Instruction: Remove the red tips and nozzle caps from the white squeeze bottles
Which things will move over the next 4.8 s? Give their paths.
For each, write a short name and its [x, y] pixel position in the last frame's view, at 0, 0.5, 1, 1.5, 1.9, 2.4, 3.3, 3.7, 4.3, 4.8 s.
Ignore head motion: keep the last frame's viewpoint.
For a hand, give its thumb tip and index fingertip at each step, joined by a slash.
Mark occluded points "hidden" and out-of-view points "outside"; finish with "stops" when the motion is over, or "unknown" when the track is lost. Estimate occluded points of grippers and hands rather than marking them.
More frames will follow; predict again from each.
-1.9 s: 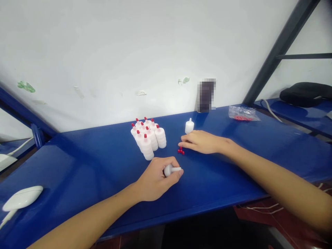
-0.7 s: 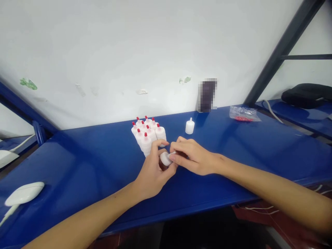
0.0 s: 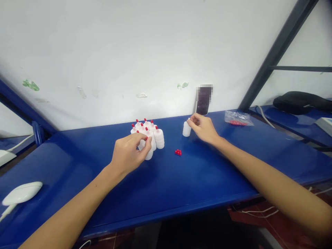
white ribbed squeeze bottle: [148, 150] [157, 165] [166, 166] [159, 153] [161, 157] [164, 167] hidden hidden [166, 173] [162, 172]
white nozzle cap: hidden hidden hidden hidden hidden [168, 167] hidden hidden [174, 157] [193, 127]
small red tip: [150, 144] [155, 151] [176, 166] [166, 149] [169, 154] hidden hidden hidden hidden hidden
left hand: [149, 140]/[147, 144] [160, 151]/[157, 157] [174, 169]/[174, 167] [165, 155]/[168, 153] [168, 160]/[166, 161] [170, 169]/[171, 165] unknown
right hand: [188, 121]/[192, 124] [186, 125]/[187, 131] [176, 145]/[179, 149] [168, 156]/[165, 153] [168, 158]/[172, 161] [180, 145]/[187, 147] [179, 145]/[183, 151] [179, 143]/[182, 149] [182, 152]/[184, 159] [196, 123]/[198, 129]

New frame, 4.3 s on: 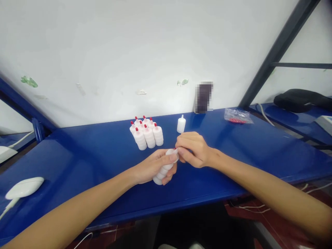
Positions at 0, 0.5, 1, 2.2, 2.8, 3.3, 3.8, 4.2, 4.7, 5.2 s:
white ribbed squeeze bottle: [164, 169] [161, 168] [159, 155] [158, 162] [158, 166] [158, 166] [157, 166] [158, 163] [159, 161] [157, 157]
white nozzle cap: [172, 154] [192, 125] [187, 130] [187, 130] [187, 130] [187, 130] [187, 130] [187, 130] [187, 130] hidden
white nozzle cap: hidden hidden [160, 154] [161, 160] [162, 164] [161, 165] [191, 119] [188, 126] [187, 129] [187, 129]
small red tip: hidden [167, 149] [164, 149] hidden [180, 146] hidden hidden hidden hidden hidden
left hand: [180, 156]/[180, 166] [179, 164]/[173, 166] [171, 158]/[170, 160] [168, 163]/[164, 167] [169, 172]/[162, 172] [167, 163]/[159, 172] [160, 155]/[159, 169] [159, 157]/[164, 163] [161, 150]/[159, 164] [158, 151]/[161, 158]
right hand: [180, 149]/[182, 156] [195, 121]/[197, 127] [172, 152]/[173, 150] [178, 141]/[184, 144] [185, 144]/[187, 146] [166, 168]/[172, 171] [195, 114]/[200, 122] [187, 122]/[193, 127] [167, 162]/[169, 160] [170, 139]/[182, 150]

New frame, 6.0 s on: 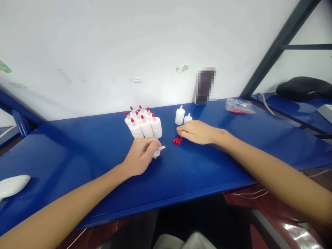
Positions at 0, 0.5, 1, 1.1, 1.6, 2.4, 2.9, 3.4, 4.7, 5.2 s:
white nozzle cap: [158, 150] [158, 149] [191, 107] [189, 112] [185, 117] stops
small red tip: hidden hidden [156, 144] [157, 144] [163, 143] [174, 139] [180, 136] hidden [176, 136] [175, 136]
left hand: [158, 142]/[160, 154] [160, 139]/[160, 153] [153, 140]/[154, 150] [152, 143]/[154, 150] [159, 142]/[161, 149] [165, 155]/[170, 154] [167, 154]/[168, 156] [167, 152]/[163, 157] stops
right hand: [179, 134]/[185, 139] [164, 149]/[168, 151] [196, 105]/[201, 112] [192, 110]/[197, 116] [186, 112]/[191, 117] [180, 130]/[187, 133] [182, 134]/[186, 140] [186, 141]/[183, 139] [181, 139]/[179, 140] [181, 139]/[180, 140]

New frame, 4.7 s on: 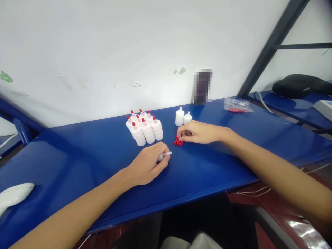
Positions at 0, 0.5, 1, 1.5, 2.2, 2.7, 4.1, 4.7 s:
white nozzle cap: [163, 156] [164, 156] [164, 156] [164, 156] [164, 157] [161, 151] [183, 113] [182, 115]
left hand: [169, 155]/[166, 160] [169, 155]/[167, 161] [170, 156]/[167, 161] [170, 156]/[167, 161] [170, 157]/[168, 161] [168, 153]/[167, 153] [171, 153]/[166, 160] [170, 151]/[166, 158]
right hand: [182, 140]/[180, 142] [183, 140]/[181, 141] [180, 135]/[182, 139] [180, 136]/[184, 140] [181, 134]/[174, 140] [176, 137]/[173, 139] [189, 111]/[192, 113] [186, 110]/[188, 113]

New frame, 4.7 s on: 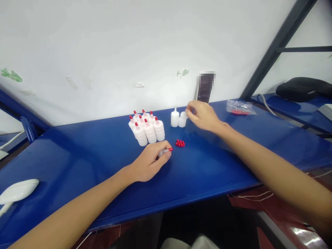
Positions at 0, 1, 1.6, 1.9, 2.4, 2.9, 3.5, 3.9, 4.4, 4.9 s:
white ribbed squeeze bottle: [162, 153] [164, 150] [160, 144] [179, 113] [184, 111] [185, 111] [190, 113] stops
white ribbed squeeze bottle: [159, 130] [159, 130] [159, 130] [159, 130] [159, 130] [159, 130] [159, 130] [159, 130] [160, 130] [170, 145]
small red tip: [171, 149] [171, 143] hidden hidden hidden [187, 139] hidden hidden hidden hidden
small red tip: [156, 118] [156, 118] [156, 118] hidden hidden hidden hidden hidden [157, 119] [169, 132]
left hand: [172, 151]/[167, 158] [175, 154]/[171, 153] [168, 144]/[171, 140] [189, 112]/[185, 113] [185, 110]/[182, 109] [184, 109]/[187, 110] [196, 96]/[196, 95] [176, 149]/[180, 148] [172, 164]/[181, 167] [153, 138]/[157, 138]
right hand: [188, 111]/[190, 114] [168, 149]/[176, 148] [184, 121]/[194, 128] [189, 139]/[196, 141] [190, 140]/[195, 142] [191, 140]/[193, 142] [188, 136]/[185, 138] [189, 129]/[188, 131] [158, 127]/[157, 123] [169, 139]/[165, 135]

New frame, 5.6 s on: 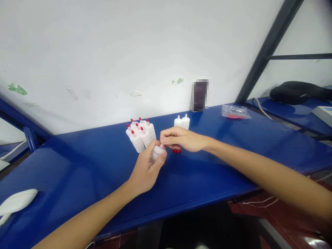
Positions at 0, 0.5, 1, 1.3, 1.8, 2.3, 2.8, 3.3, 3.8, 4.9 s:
white ribbed squeeze bottle: [158, 154] [159, 157] [156, 149] [157, 150] [156, 151] [157, 153] [157, 154] [161, 162] [158, 156] [160, 155]
white nozzle cap: [160, 149] [163, 153] [158, 146] [160, 147] [177, 136] stops
small red tip: hidden hidden hidden hidden [162, 145] [167, 145] [166, 145] [174, 145] [180, 145] hidden
left hand: [165, 151]/[165, 152] [168, 158]/[168, 153] [163, 149]/[163, 147] [165, 151]/[164, 147] [166, 150]/[165, 143] [166, 156]/[165, 152] [166, 155]/[167, 152] [168, 164]/[169, 159] [167, 156]/[166, 157] [168, 158]/[167, 151]
right hand: [158, 143]/[166, 149] [181, 141]/[184, 143] [185, 145]/[180, 146] [180, 141]/[182, 143] [179, 134]/[185, 139] [173, 136]/[185, 143] [165, 150]/[171, 150] [181, 134]/[191, 139] [185, 146]/[184, 146] [176, 136]/[173, 138]

